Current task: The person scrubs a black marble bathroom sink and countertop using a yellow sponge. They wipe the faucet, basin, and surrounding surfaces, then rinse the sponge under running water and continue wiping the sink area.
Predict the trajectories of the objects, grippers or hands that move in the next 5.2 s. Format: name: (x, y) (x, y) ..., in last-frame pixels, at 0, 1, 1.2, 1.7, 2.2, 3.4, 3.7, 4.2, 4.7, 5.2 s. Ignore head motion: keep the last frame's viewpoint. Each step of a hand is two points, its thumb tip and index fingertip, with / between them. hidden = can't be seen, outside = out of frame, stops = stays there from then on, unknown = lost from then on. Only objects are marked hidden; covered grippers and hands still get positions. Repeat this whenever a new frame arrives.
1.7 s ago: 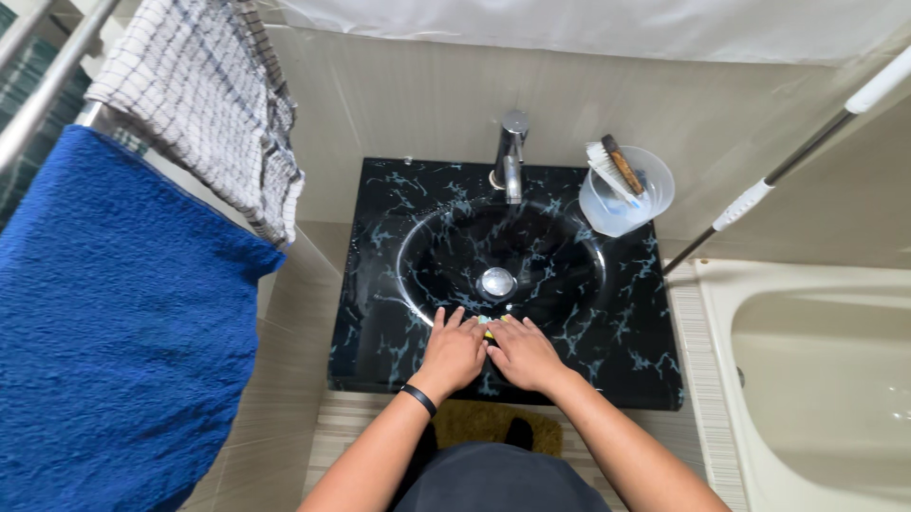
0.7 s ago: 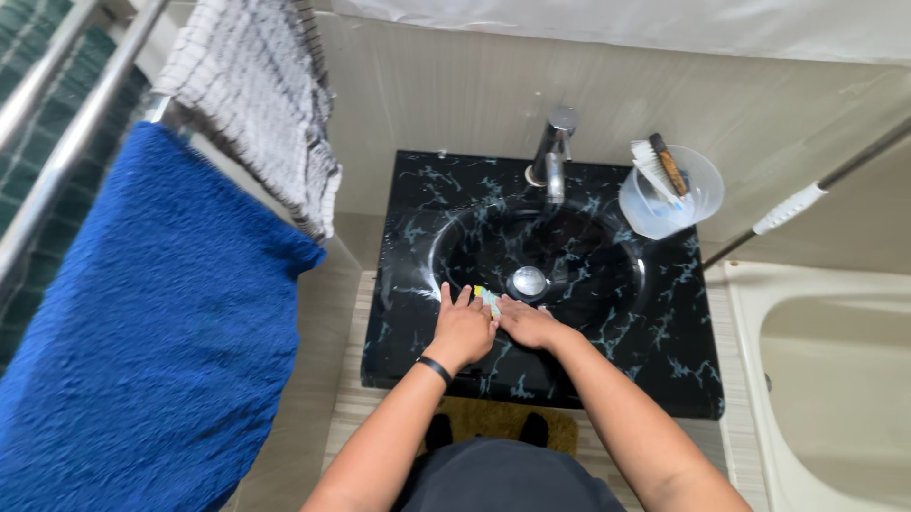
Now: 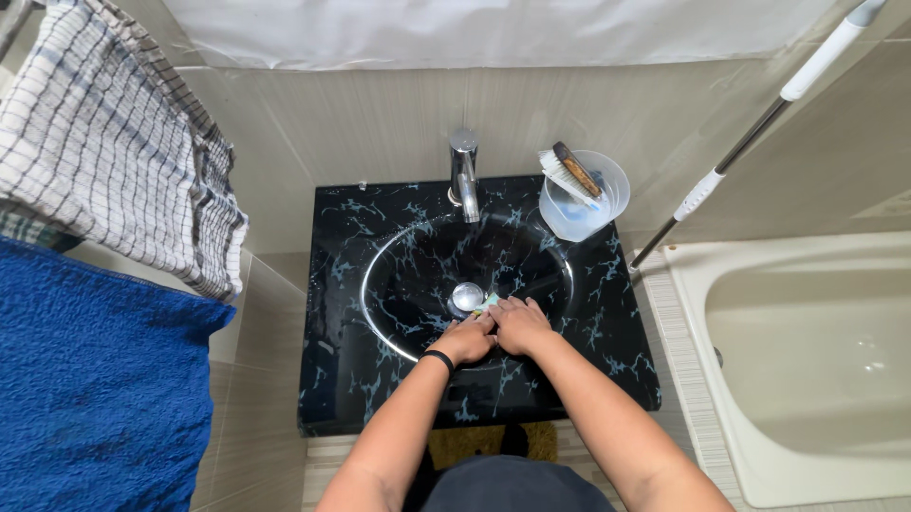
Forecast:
yellow sponge: (487, 304) (457, 312) (428, 296) (469, 254) (486, 277) (466, 256) (474, 243) (444, 261) (492, 225) (486, 310)
left hand: (496, 338)/(493, 312) (457, 336)/(444, 335) (444, 335)/(434, 331) (439, 332)/(435, 311) (455, 327)/(456, 300) (453, 325)/(459, 299) (454, 322)/(458, 298) (454, 318)/(455, 286) stops
right hand: (496, 335)/(491, 305) (473, 318)/(468, 311) (441, 306)/(440, 295) (480, 260)/(478, 251) (497, 286)/(496, 278) (479, 260)/(477, 252) (482, 255)/(486, 244) (458, 267)/(457, 257) (499, 238)/(503, 226) (498, 322)/(498, 310)

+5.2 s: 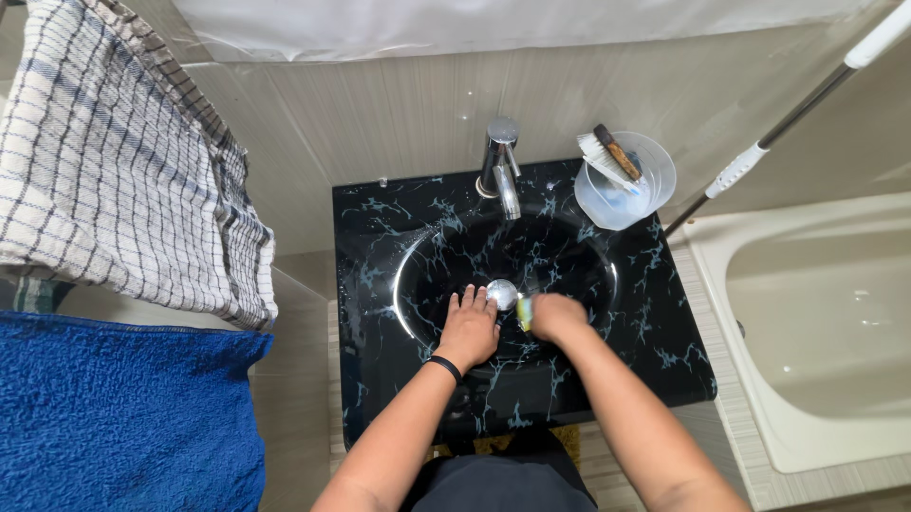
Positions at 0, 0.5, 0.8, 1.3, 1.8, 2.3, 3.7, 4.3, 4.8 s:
yellow sponge: (525, 313) (532, 313) (510, 299) (476, 276) (444, 256) (424, 261) (548, 328) (541, 307) (494, 213)
left hand: (495, 327)/(491, 296) (493, 325)/(488, 297) (492, 320)/(490, 288) (477, 310)/(475, 289) (409, 317)/(394, 283) (416, 323)/(397, 285) (455, 346)/(443, 336) (479, 351)/(467, 343) (484, 348)/(473, 342)
right hand: (540, 326)/(538, 312) (542, 319)/(541, 307) (493, 333)/(496, 330) (467, 323)/(467, 314) (451, 265)/(452, 254) (433, 276)/(434, 263) (559, 330)/(555, 320) (550, 314)/(551, 303) (507, 228)/(506, 213)

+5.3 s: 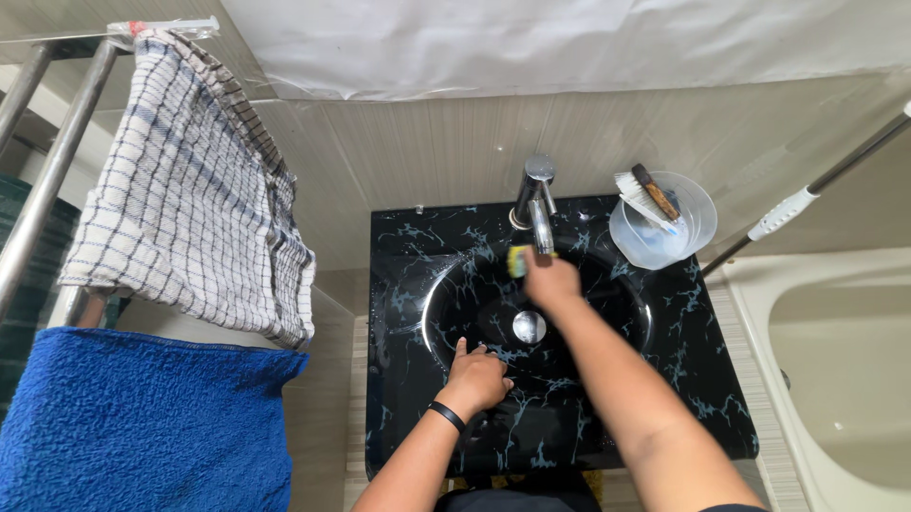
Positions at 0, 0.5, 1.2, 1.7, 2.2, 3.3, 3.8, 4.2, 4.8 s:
yellow sponge: (517, 262) (598, 318) (519, 355) (463, 326) (566, 351) (678, 234) (633, 260) (608, 293) (527, 338)
clear plastic container with scrub brush: (662, 220) (662, 220) (662, 220) (662, 220) (662, 220) (681, 218) (667, 242) (641, 274) (533, 307)
left hand: (510, 384)/(500, 377) (512, 386)/(499, 381) (510, 392)/(500, 388) (500, 397)/(485, 392) (535, 389)/(519, 389) (651, 248)/(603, 245) (651, 265)/(599, 245) (622, 302)/(584, 277) (519, 342)/(489, 317)
right hand: (535, 276)/(530, 257) (609, 328)/(611, 316) (531, 365)/(530, 357) (470, 337)/(471, 332) (579, 357)/(576, 346) (691, 239)/(694, 230) (651, 271)/(644, 265) (625, 304)/(616, 299) (542, 333)/(535, 322)

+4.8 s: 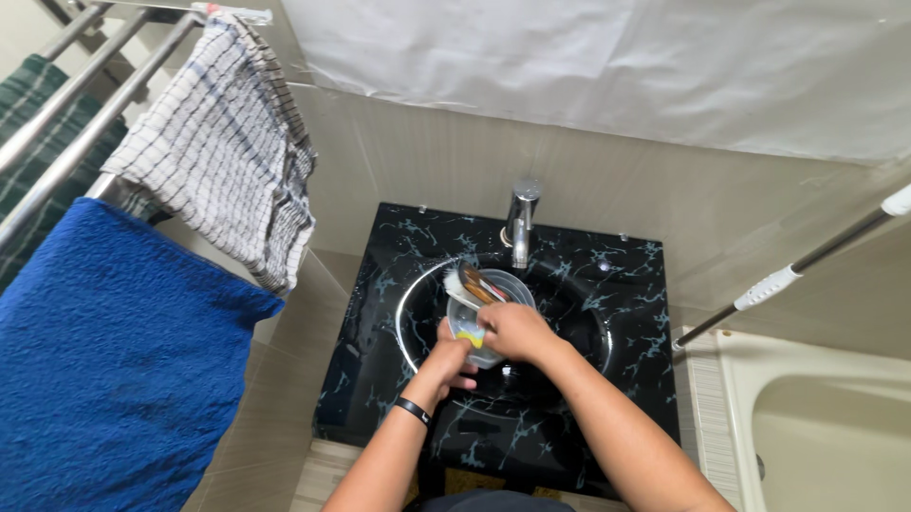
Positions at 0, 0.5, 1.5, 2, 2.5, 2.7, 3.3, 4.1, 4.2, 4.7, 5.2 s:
yellow sponge: (473, 337) (475, 272) (472, 252) (558, 280) (610, 312) (612, 314) (615, 326) (628, 328) (629, 324) (618, 294) (622, 301)
clear plastic container with scrub brush: (488, 313) (456, 272) (451, 248) (445, 237) (439, 236) stops
left hand: (469, 342)/(453, 316) (447, 303)/(432, 282) (448, 275)/(431, 263) (450, 259)/(423, 252) (458, 277)/(429, 271) (493, 296)/(466, 291) (595, 347)/(591, 319) (620, 371)/(616, 338) (622, 367)/(617, 332) (627, 342)/(616, 304) (622, 340)/(617, 306)
right hand: (487, 335)/(484, 325) (494, 274)/(492, 266) (494, 256)/(476, 242) (578, 285)/(568, 267) (614, 331)/(608, 308) (616, 333)/(610, 315) (624, 353)/(609, 331) (635, 354)/(623, 334) (635, 347)/(624, 328) (626, 312)/(613, 287) (625, 328)/(634, 293)

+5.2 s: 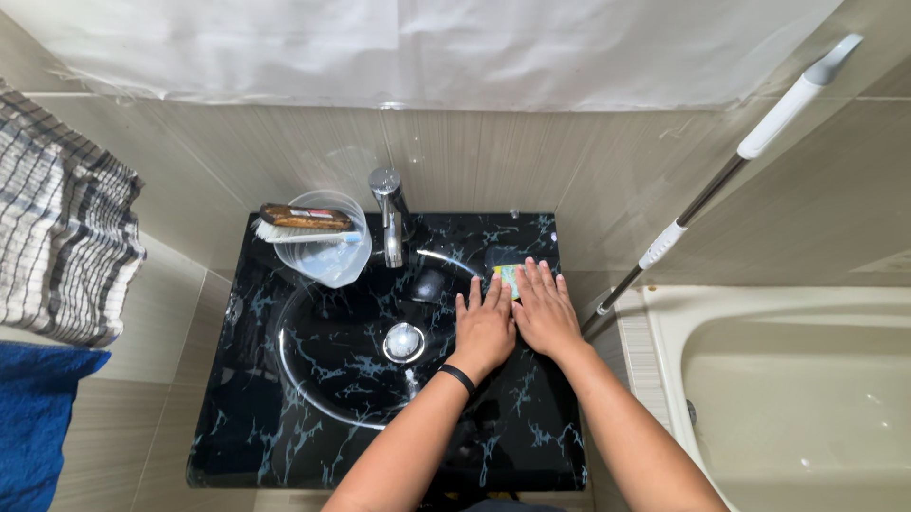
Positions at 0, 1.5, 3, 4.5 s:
yellow sponge: (508, 279) (527, 230) (509, 256) (416, 217)
left hand: (511, 320)/(504, 284) (513, 267)/(514, 236) (501, 293)/(493, 260) (387, 272)/(377, 240)
right hand: (515, 306)/(521, 268) (532, 253)/(534, 228) (508, 288)/(512, 252) (422, 238)/(418, 219)

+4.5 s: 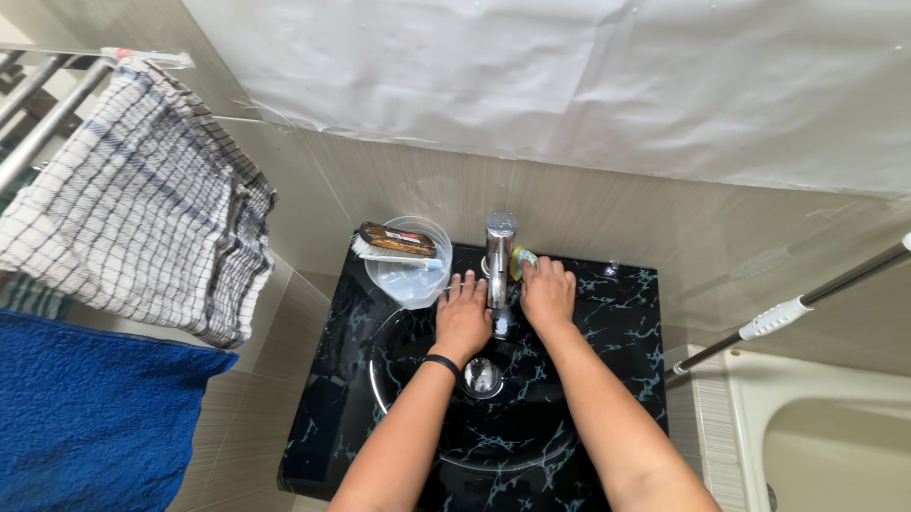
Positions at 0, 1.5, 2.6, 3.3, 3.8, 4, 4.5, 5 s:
yellow sponge: (522, 262) (490, 238) (478, 285) (483, 267) (489, 274) (489, 267) (487, 272) (477, 249)
left hand: (487, 311)/(480, 278) (499, 280)/(481, 245) (486, 307)/(489, 295) (483, 291)/(486, 263) (491, 281)/(486, 253) (487, 298)/(485, 270) (473, 276)/(475, 264) (477, 257)/(483, 247)
right hand: (526, 283)/(523, 264) (504, 255)/(501, 249) (478, 310)/(476, 305) (491, 285)/(496, 267) (493, 275)/(497, 261) (494, 302)/(488, 291) (496, 291)/(505, 270) (488, 292)/(501, 264)

